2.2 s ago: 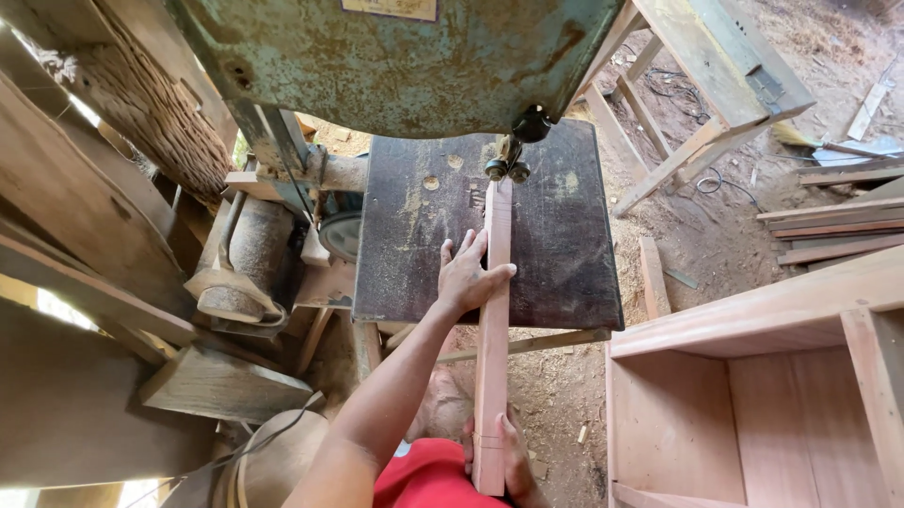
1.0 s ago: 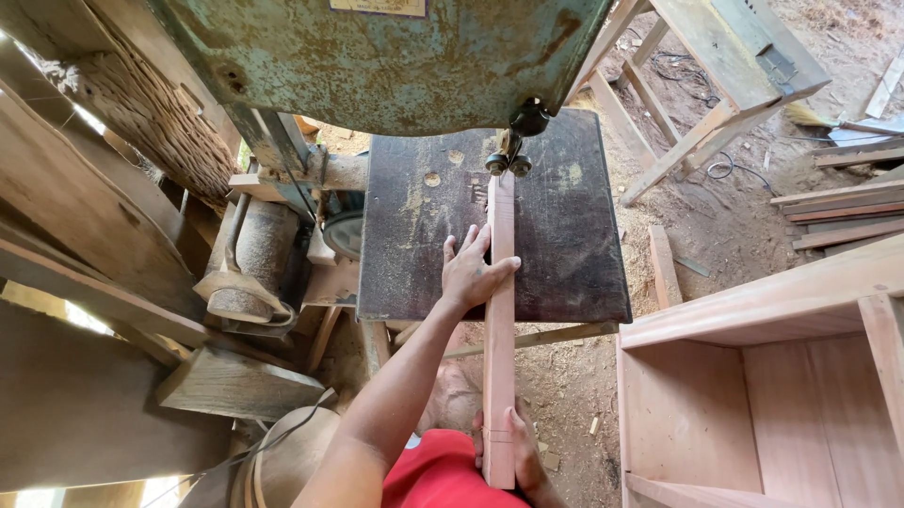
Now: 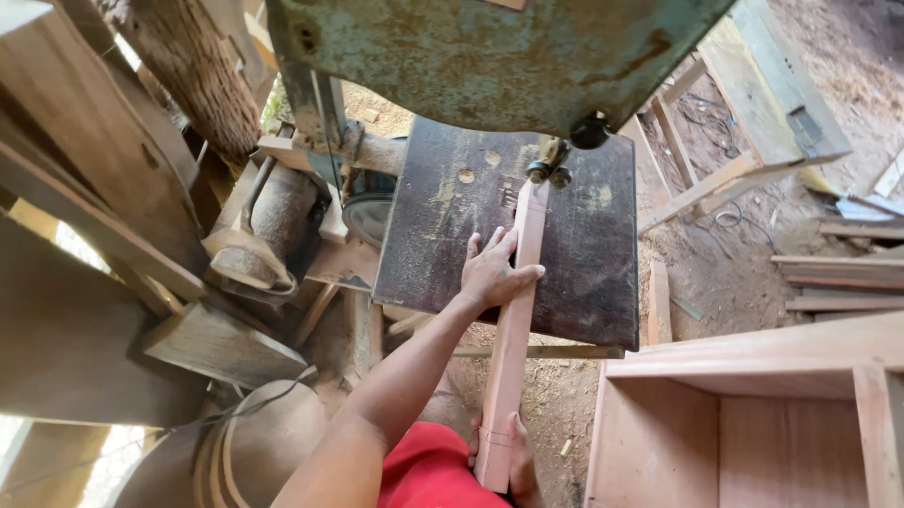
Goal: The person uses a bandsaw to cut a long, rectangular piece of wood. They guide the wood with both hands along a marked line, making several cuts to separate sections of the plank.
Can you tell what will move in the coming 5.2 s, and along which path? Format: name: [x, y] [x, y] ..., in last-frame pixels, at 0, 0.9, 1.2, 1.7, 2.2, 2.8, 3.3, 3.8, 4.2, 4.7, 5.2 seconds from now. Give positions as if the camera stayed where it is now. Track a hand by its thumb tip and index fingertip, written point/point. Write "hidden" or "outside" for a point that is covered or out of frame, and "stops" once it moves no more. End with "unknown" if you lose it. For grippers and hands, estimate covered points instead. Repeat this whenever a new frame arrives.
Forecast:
right hand: [518, 415]/[487, 410] [526, 412]/[484, 420] [525, 413]/[483, 420] [524, 413]/[481, 418] [527, 415]/[502, 402] [514, 415]/[512, 379] [511, 415]/[506, 379] [514, 413]/[498, 387] [515, 413]/[504, 383] [514, 412]/[498, 391] [515, 412]/[497, 393]

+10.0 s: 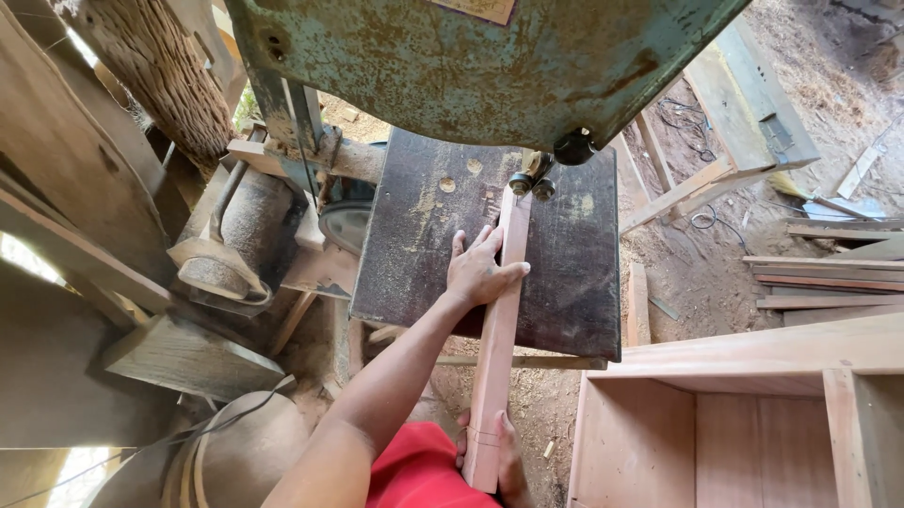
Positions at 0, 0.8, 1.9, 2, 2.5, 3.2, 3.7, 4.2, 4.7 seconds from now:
long rectangular pinkish wood piece: [499, 337] [500, 353] [529, 430] [530, 430] [514, 424] [484, 393] [485, 387] stops
left hand: [527, 269]/[501, 226] [525, 289]/[494, 244] [563, 442]/[535, 431] [564, 445]/[532, 429] [548, 436]/[514, 417] [506, 298]/[483, 251] [505, 292]/[482, 245] stops
right hand: [503, 411]/[478, 401] [511, 441]/[471, 443] outside outside outside/[523, 485] [484, 500]/[485, 444] [487, 486]/[487, 432] [488, 479]/[485, 430] [486, 477]/[485, 429]

